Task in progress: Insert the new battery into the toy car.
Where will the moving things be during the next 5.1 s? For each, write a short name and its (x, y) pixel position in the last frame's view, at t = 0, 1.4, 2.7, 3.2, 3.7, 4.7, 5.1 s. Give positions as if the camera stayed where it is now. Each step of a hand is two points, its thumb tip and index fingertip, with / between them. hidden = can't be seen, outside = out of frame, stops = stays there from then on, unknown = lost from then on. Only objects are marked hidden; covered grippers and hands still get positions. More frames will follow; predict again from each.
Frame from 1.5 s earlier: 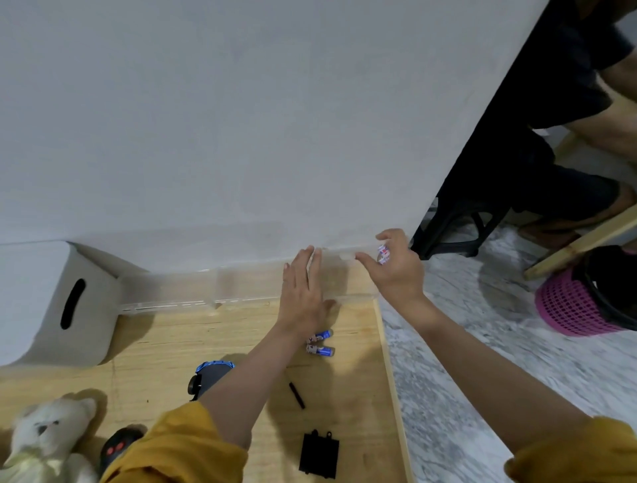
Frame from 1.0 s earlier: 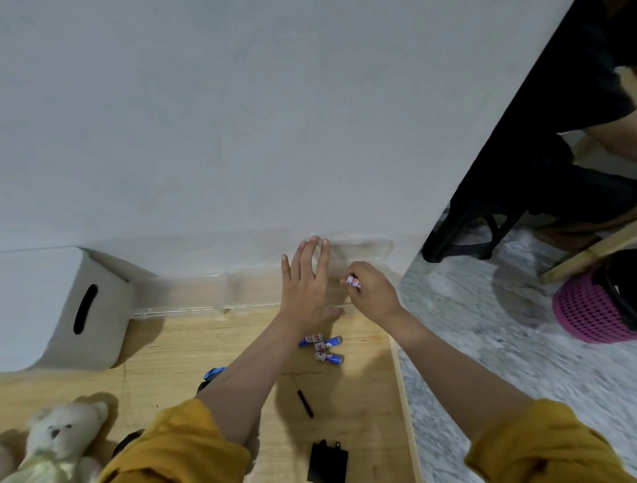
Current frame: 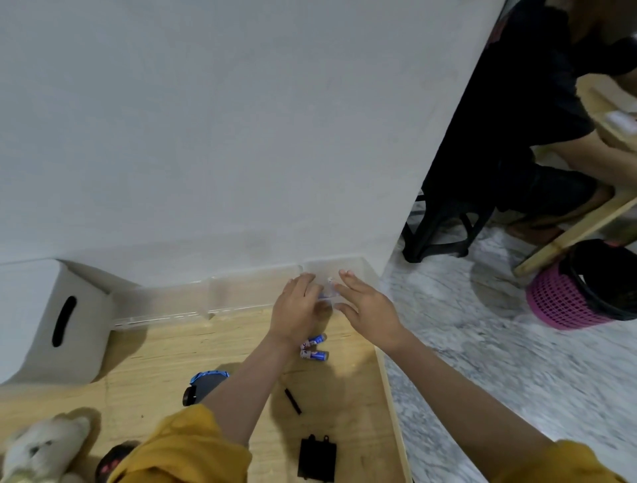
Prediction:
blue toy car: (206, 388) (204, 437) (235, 412) (240, 412) (233, 416) (235, 413) (247, 414)
blue AA battery: (315, 355) (293, 341) (253, 378) (249, 375) (241, 377) (231, 388) (243, 388)
blue AA battery: (315, 341) hidden (290, 372) (289, 364) (282, 363) (274, 355) (262, 360)
left hand: (320, 303)/(317, 297) (218, 440)/(186, 399) (264, 425)/(216, 372) (281, 438)/(222, 370) (277, 440)/(213, 373) (277, 433)/(215, 372) (287, 432)/(228, 371)
right hand: (337, 304)/(333, 283) (296, 345)/(303, 340) (260, 363)/(257, 362) (253, 359)/(263, 355) (244, 361)/(262, 364) (242, 333)/(277, 369) (242, 368)/(246, 365)

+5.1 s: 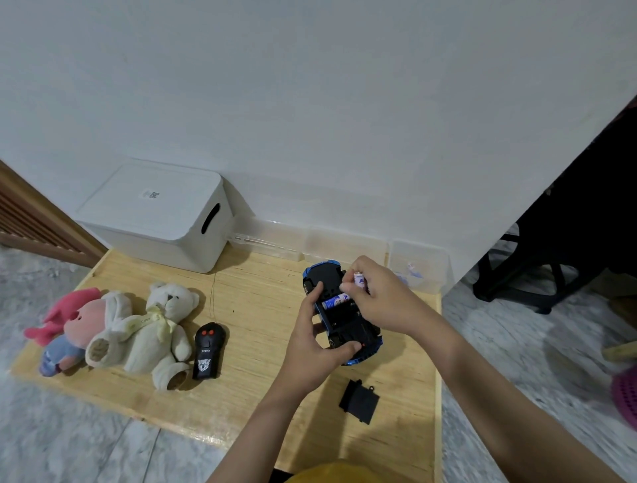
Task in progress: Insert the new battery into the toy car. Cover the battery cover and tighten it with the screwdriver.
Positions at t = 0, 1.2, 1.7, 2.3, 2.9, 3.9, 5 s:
blue toy car: (341, 313) (336, 314) (328, 311) (326, 311) (315, 309) (299, 366) (345, 354)
black battery cover: (359, 401) (359, 401) (359, 401) (359, 401) (359, 401) (359, 397) (359, 340)
blue AA battery: (336, 300) (326, 301) (323, 297) (324, 298) (314, 298) (295, 356) (334, 342)
blue AA battery: (360, 282) (335, 303) (326, 308) (326, 307) (320, 308) (299, 365) (336, 352)
blue AA battery: hidden (369, 301) (357, 301) (344, 301) (327, 315) (304, 374) (345, 361)
left hand: (359, 347)/(329, 283) (355, 346)/(324, 282) (345, 345)/(317, 282) (353, 343)/(315, 284) (342, 342)/(303, 287) (313, 399)/(285, 341) (351, 389)/(335, 320)
right hand: (342, 283)/(345, 283) (328, 302)/(329, 294) (320, 309)/(318, 306) (336, 301)/(351, 291) (333, 304)/(340, 306) (353, 414)/(372, 383) (368, 342)/(373, 321)

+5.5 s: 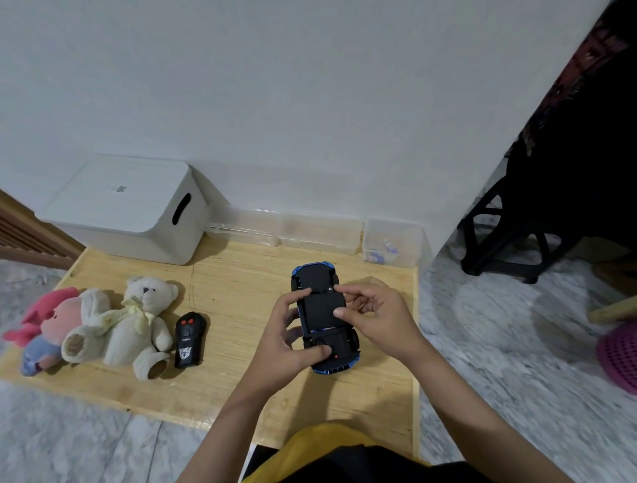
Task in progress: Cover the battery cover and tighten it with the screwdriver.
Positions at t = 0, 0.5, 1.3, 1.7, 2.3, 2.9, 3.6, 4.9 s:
blue toy car: (324, 319) (324, 320) (322, 322) (321, 319) (314, 323) (277, 340) (279, 324) (294, 308)
black battery cover: (324, 310) (323, 311) (320, 313) (320, 312) (311, 319) (278, 335) (277, 320) (291, 303)
small black screwdriver: hidden hidden hidden hidden hidden (325, 322) (330, 279) (308, 274)
left hand: (329, 352)/(315, 295) (328, 350)/(313, 295) (325, 351)/(308, 300) (325, 347)/(307, 301) (300, 310)/(299, 307) (264, 331)/(268, 307) (277, 318)/(270, 293) (291, 303)/(281, 271)
right hand: (333, 310)/(333, 285) (332, 309)/(329, 285) (327, 307)/(327, 293) (326, 306)/(325, 286) (324, 312)/(320, 296) (332, 329)/(340, 316) (342, 272)/(334, 274) (329, 266)/(323, 265)

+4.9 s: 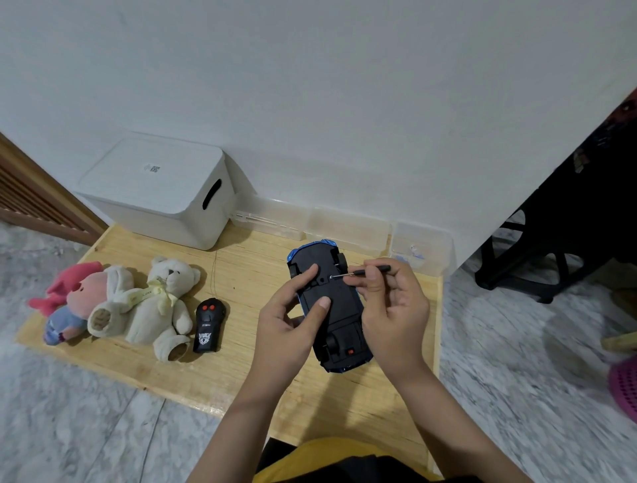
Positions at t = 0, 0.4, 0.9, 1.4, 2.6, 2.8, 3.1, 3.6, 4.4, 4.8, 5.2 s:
blue toy car: (329, 306) (334, 310) (336, 308) (335, 307) (345, 314) (344, 312) (344, 310) (345, 310) (344, 314) (339, 314) (339, 316)
black battery cover: (331, 301) (335, 304) (337, 302) (336, 300) (346, 307) (345, 306) (345, 304) (345, 304) (345, 308) (340, 308) (339, 309)
left hand: (327, 300)/(320, 267) (329, 305)/(324, 272) (331, 303)/(324, 269) (329, 302)/(324, 269) (339, 309)/(332, 276) (338, 308)/(331, 274) (337, 306)/(330, 273) (338, 307)/(331, 274) (338, 311)/(332, 278) (332, 311)/(325, 278) (331, 312)/(326, 280)
right hand: (371, 266)/(366, 265) (353, 258)/(350, 259) (359, 254)/(364, 246) (354, 260)/(375, 249) (366, 258)/(368, 244) (367, 261)/(372, 242) (378, 258)/(377, 237) (371, 261)/(373, 241) (364, 264)/(370, 247) stops

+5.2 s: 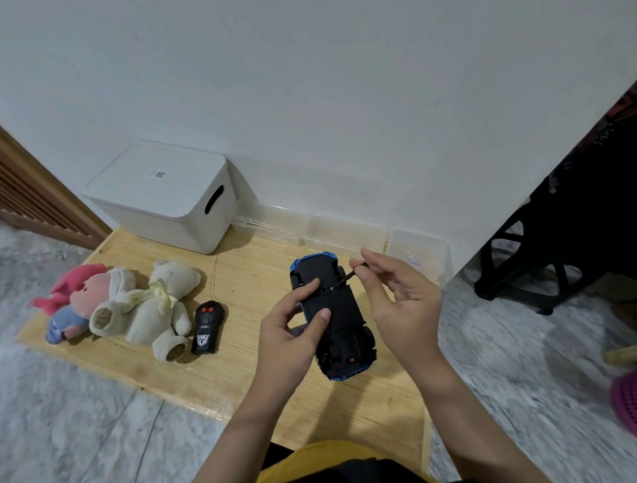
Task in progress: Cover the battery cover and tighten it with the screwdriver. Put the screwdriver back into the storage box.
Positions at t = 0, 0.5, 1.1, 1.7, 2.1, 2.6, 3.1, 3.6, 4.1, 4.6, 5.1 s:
blue toy car: (332, 316) (332, 317) (334, 316) (340, 317) (338, 317) (316, 325) (315, 328) (320, 323) (314, 322) (305, 321) (305, 321)
small black screwdriver: (349, 275) (350, 277) (361, 279) (352, 285) (354, 285) (374, 290) (375, 300) (384, 303) (358, 302) (309, 246) (292, 214)
left hand: (325, 312)/(321, 281) (326, 313)/(320, 283) (320, 313)/(318, 277) (333, 322)/(309, 265) (337, 319)/(310, 263) (327, 323)/(313, 274) (332, 323)/(307, 277) (334, 319)/(318, 289) (324, 306)/(305, 281) (267, 251)/(257, 229) (256, 224)/(255, 197)
right hand: (358, 269)/(361, 251) (357, 270)/(361, 251) (366, 285)/(360, 280) (358, 297)/(354, 295) (357, 296)/(352, 291) (374, 300)/(370, 295) (376, 310)/(373, 308) (383, 313)/(380, 310) (360, 311)/(356, 302) (314, 255)/(306, 251) (279, 233)/(298, 208)

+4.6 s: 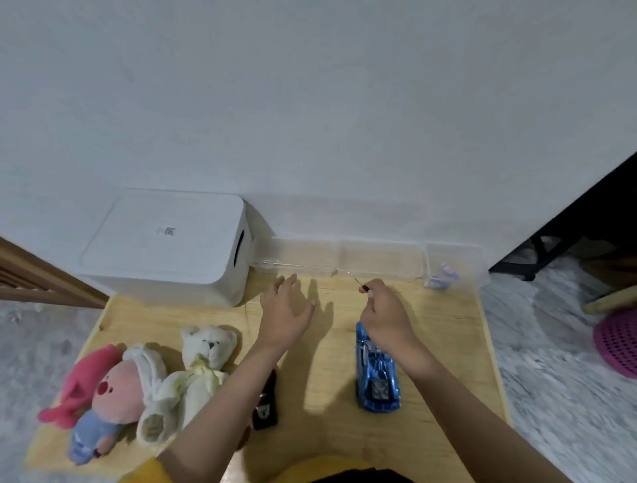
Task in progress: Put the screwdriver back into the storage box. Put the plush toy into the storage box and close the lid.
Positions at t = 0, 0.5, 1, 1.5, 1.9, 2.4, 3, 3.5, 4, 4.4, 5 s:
small black screwdriver: (362, 286) (322, 246) (326, 225) (314, 244) (302, 258) (308, 262) (308, 262) (308, 262) hidden hidden hidden
long clear box lid: (295, 252) (300, 253) (302, 236) (300, 232) (302, 230) (302, 232) (297, 249) stops
left hand: (314, 298)/(293, 273) (285, 264)/(276, 235) (279, 267)/(271, 231) (276, 265)/(264, 219) (274, 266)/(266, 215) (271, 264)/(268, 219) (280, 266)/(279, 260) (269, 272)/(276, 250) (293, 282)/(282, 249) (155, 254)/(128, 228) (125, 276)/(92, 255)
right hand: (370, 295)/(359, 291) (312, 270)/(326, 238) (314, 251)/(327, 226) (317, 246)/(315, 247) (311, 254)/(301, 256) (320, 243)/(321, 239) (325, 275)/(312, 265) (332, 282)/(316, 273) (315, 276)/(305, 251) (181, 278)/(216, 232) (155, 283)/(205, 227)

